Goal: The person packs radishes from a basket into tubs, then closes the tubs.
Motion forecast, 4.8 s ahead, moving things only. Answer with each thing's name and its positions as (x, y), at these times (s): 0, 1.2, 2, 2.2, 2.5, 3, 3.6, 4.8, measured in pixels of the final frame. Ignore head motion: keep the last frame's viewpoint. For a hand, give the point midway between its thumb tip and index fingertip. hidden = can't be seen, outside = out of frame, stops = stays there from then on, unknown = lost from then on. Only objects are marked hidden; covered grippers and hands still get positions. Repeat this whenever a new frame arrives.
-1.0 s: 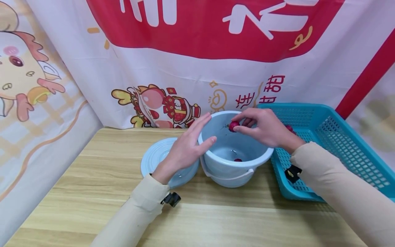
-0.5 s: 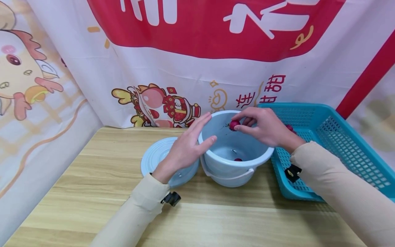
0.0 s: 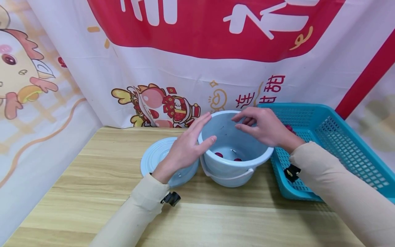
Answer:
small red radish: hidden (291, 135) (291, 135) (291, 135) (291, 135) (291, 135) (290, 134) (287, 125)
right hand: (232, 125) (262, 112) (286, 111) (288, 114) (288, 121) (289, 129) (286, 132) (283, 121)

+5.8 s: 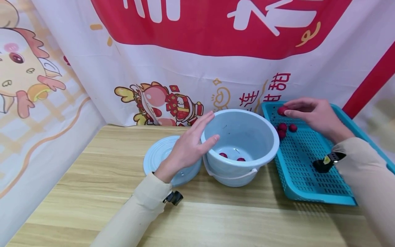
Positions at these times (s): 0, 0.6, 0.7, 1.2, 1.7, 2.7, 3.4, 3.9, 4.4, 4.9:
small red radish: (282, 111) (272, 109) (267, 108) (240, 117) (236, 123) (238, 123) (233, 148) stops
right hand: (280, 108) (271, 105) (267, 106) (240, 116) (235, 123) (235, 124) (236, 125) (250, 114) (269, 107) (281, 107)

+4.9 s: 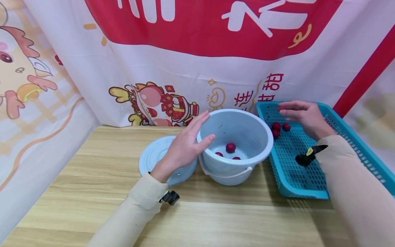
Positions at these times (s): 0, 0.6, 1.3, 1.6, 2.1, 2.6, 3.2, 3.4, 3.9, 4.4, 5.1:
small red radish: (275, 134) (275, 134) (275, 133) (276, 133) (277, 132) (278, 119) (279, 104) (277, 102) (268, 102) (253, 110) (240, 119)
right hand: (275, 107) (277, 121) (272, 131) (271, 131) (271, 130) (273, 117) (276, 101) (274, 100) (265, 100) (250, 107) (238, 118)

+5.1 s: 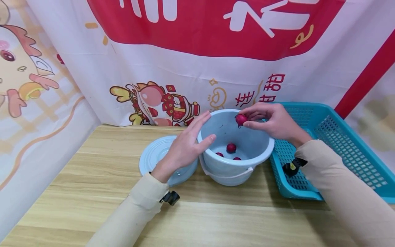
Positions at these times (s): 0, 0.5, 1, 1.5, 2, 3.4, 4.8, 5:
small red radish: (241, 119) (237, 127) (235, 130) (234, 140) (214, 150) stops
right hand: (239, 118) (235, 126) (234, 130) (234, 131) (235, 130) (277, 102) (286, 122) (285, 124)

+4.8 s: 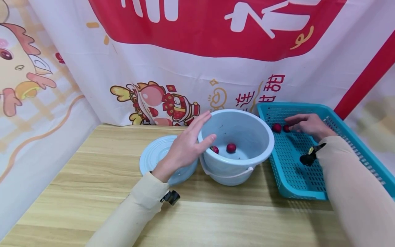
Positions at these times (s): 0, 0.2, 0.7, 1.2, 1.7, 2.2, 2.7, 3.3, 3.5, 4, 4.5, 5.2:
small red radish: (287, 128) (287, 128) (287, 133) (284, 124) (280, 114) (274, 106) (266, 103) (250, 110) (244, 115) (236, 126) (235, 128) (223, 149)
right hand: (285, 123) (284, 125) (282, 131) (279, 124) (274, 111) (268, 102) (260, 99) (245, 108) (238, 114) (232, 127) stops

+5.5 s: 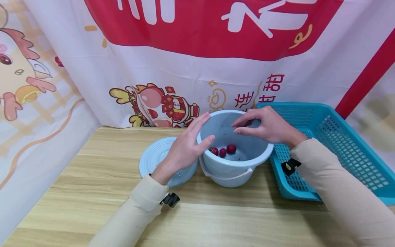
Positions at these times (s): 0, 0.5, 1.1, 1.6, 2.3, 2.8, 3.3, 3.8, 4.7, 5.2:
right hand: (232, 130) (239, 121) (259, 104) (272, 101) (279, 107) (277, 118) (275, 123) (275, 124) (274, 128) (273, 117)

